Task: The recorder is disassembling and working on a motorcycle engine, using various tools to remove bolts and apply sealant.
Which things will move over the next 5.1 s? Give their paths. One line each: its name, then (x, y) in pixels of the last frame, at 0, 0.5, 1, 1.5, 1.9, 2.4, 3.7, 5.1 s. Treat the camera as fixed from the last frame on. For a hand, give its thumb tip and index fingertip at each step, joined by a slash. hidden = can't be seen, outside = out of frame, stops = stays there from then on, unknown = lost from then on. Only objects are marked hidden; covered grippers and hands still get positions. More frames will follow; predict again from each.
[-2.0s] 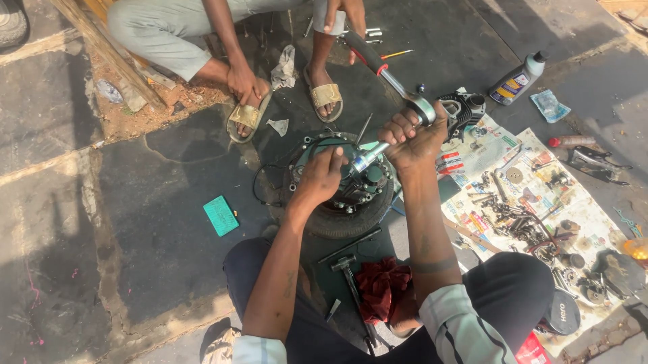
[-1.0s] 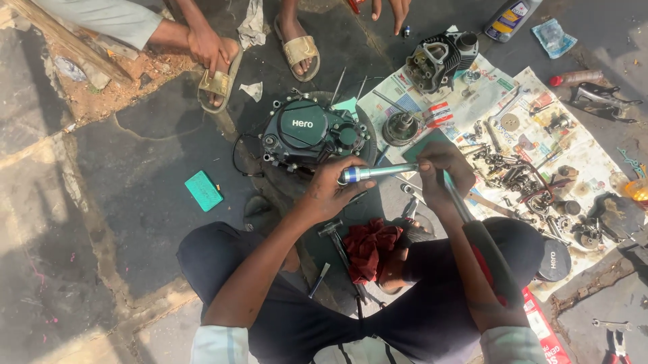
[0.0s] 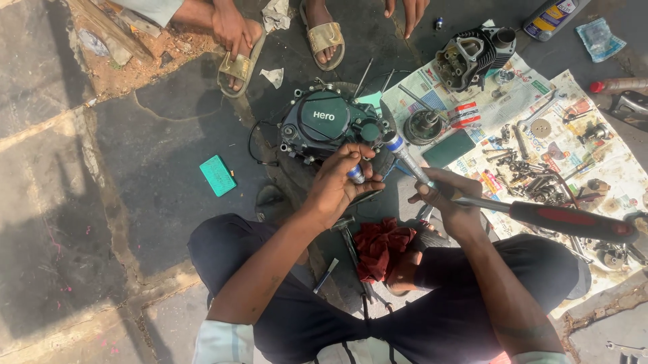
ratchet wrench with red-black handle and extension bar: (503, 207) (441, 203) (442, 199) (459, 160) (439, 150) (398, 169) (405, 184) (349, 208)
chrome socket with blue band: (393, 142) (348, 162) (350, 162) hidden hidden hidden (277, 216) (277, 216)
chrome socket with blue band: (355, 174) hidden hidden hidden (313, 219) (319, 152) (322, 157) (341, 163)
left hand: (356, 156)/(371, 155) (345, 132)/(348, 166) (341, 119)/(343, 151) (337, 206)/(328, 216) (321, 223)/(307, 231) (310, 144)/(320, 142) (312, 137)/(322, 153) (347, 180)/(350, 180)
right hand: (420, 189)/(420, 171) (379, 231)/(367, 208) (378, 224)/(380, 221) (388, 172)/(388, 165) (376, 163)/(377, 149) (354, 192)/(354, 174) (356, 208)/(347, 185) (337, 200)/(347, 183)

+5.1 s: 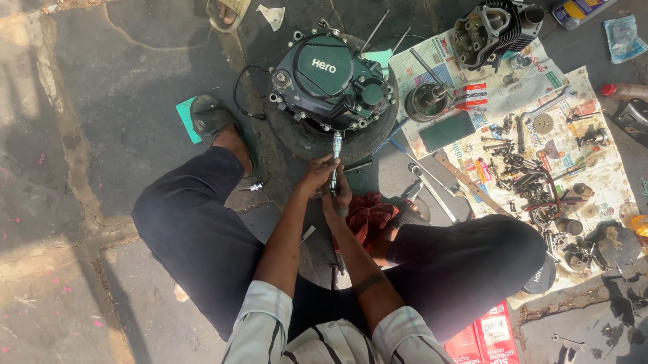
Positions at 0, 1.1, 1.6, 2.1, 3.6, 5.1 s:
ratchet wrench with red-black handle and extension bar: (336, 190) (347, 208) (363, 208) (365, 205) (352, 209) (345, 192)
left hand: (340, 160)/(343, 160) (347, 164)/(342, 169) (351, 164)/(345, 169) (353, 163)/(348, 169) (356, 155)/(348, 161) (345, 143)/(350, 152)
right hand: (325, 180)/(340, 164) (336, 193)/(333, 191) (348, 192)/(340, 192) (360, 191)/(357, 191) (358, 190)/(345, 194) (344, 179)/(340, 188)

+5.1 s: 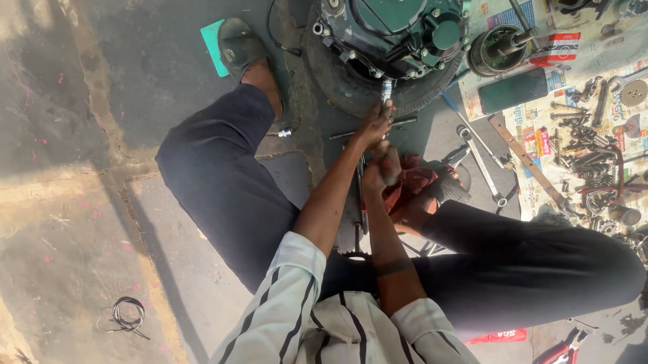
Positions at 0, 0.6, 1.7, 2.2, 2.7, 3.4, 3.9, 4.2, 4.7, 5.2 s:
ratchet wrench with red-black handle and extension bar: (383, 157) (376, 165) (401, 157) (393, 169) (388, 167) (412, 156) (406, 150) (370, 164) (377, 162) (383, 161)
chrome socket with blue band: (387, 89) (385, 94) (385, 97) (386, 102) (388, 103) (387, 99) (387, 97) (390, 99) (388, 102) (387, 95)
left hand: (388, 101)/(392, 111) (387, 107)/(391, 114) (389, 110)/(392, 118) (388, 113)/(393, 115) (391, 118)/(394, 117) (390, 123)/(392, 123) (389, 127)/(391, 127) (392, 129)/(391, 130) (389, 125)/(389, 129) (381, 125)/(381, 144)
right hand: (385, 143)/(378, 152) (393, 151)/(377, 160) (413, 142)/(398, 148) (409, 153)/(389, 156) (410, 153)/(388, 156) (423, 145)/(411, 153) (424, 142)/(413, 149) (374, 147)/(370, 158) (379, 146)/(372, 162) (382, 139)/(376, 153)

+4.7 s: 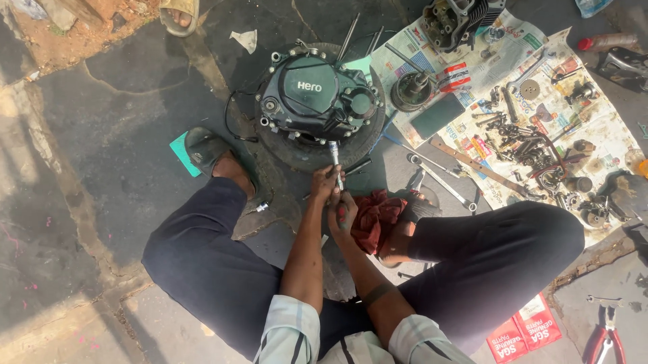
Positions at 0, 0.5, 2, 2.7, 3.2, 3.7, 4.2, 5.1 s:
ratchet wrench with red-black handle and extension bar: (341, 202) (346, 200) (346, 194) (344, 198) (349, 198) (354, 191) stops
chrome socket with blue band: (333, 149) (331, 143) (329, 140) (327, 142) (328, 141) (326, 142) (328, 147) (319, 145)
left hand: (342, 167)/(344, 170) (335, 169)/(341, 185) (328, 157)/(342, 174) (327, 159)/(338, 176) (326, 156)/(338, 177) (328, 157)/(340, 177) (325, 154)/(335, 176) (318, 151)/(333, 173)
right hand: (336, 189)/(336, 204) (338, 182)/(337, 195) (356, 208)/(354, 205) (360, 216)/(359, 210) (362, 212)/(357, 202) (372, 204)/(362, 197) (366, 210)/(366, 207) (371, 192)/(373, 194)

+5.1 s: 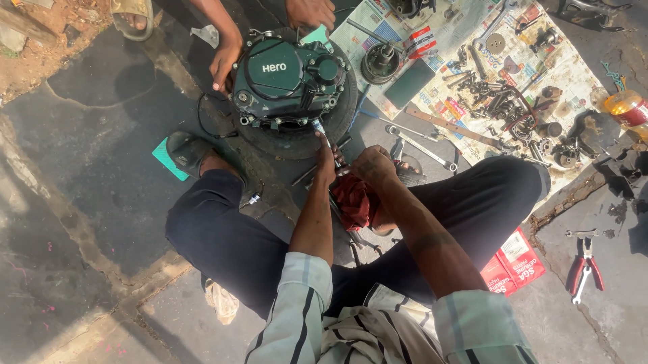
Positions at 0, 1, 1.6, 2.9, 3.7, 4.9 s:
ratchet wrench with red-black handle and extension bar: (354, 167) (343, 160) (347, 168) (351, 173) (349, 195) (341, 200)
chrome socket with blue band: (317, 125) (323, 126) (324, 123) (317, 135) (305, 183) (288, 181)
left hand: (316, 132)/(333, 153) (317, 134)/(332, 155) (320, 129)/(336, 150) (315, 139)/(329, 162) (323, 181)/(321, 196) (225, 188)/(213, 186)
right hand: (373, 168)/(375, 170) (359, 169)/(362, 170) (372, 170)/(376, 172) (374, 163)/(375, 165) (350, 198)/(352, 196) (347, 199)/(341, 194)

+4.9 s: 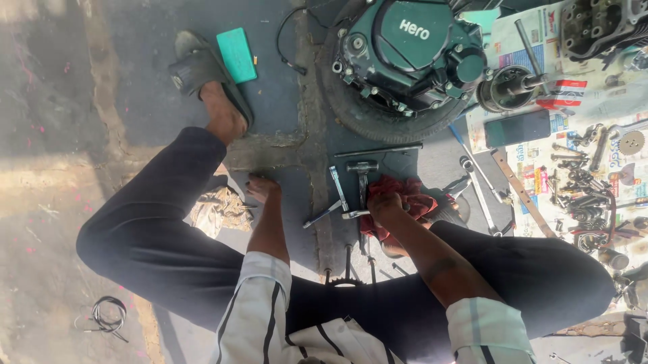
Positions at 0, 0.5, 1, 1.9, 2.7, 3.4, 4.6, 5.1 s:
ratchet wrench with red-black handle and extension bar: (367, 212) (367, 223) (343, 194) (322, 266) stops
chrome socket with blue band: (333, 172) (331, 185) (326, 152) (322, 221) stops
black Hero motorcycle engine: (413, 53) (413, 53) (413, 53) (425, 158) (450, 143) (433, 147) (440, 142) (440, 148)
left hand: (270, 146)/(260, 137) outside (334, 157)/(328, 154) (438, 158)/(423, 132) (488, 197)/(489, 132) (434, 194)/(390, 155) (423, 149)/(407, 128) (450, 234)/(388, 174)
right hand: (381, 220)/(377, 211) (385, 210)/(383, 206) (356, 201)/(354, 198) (475, 221)/(469, 214) (553, 78)/(570, 78) (517, 122)/(550, 95) (473, 166)/(490, 177) (447, 178)/(467, 208)

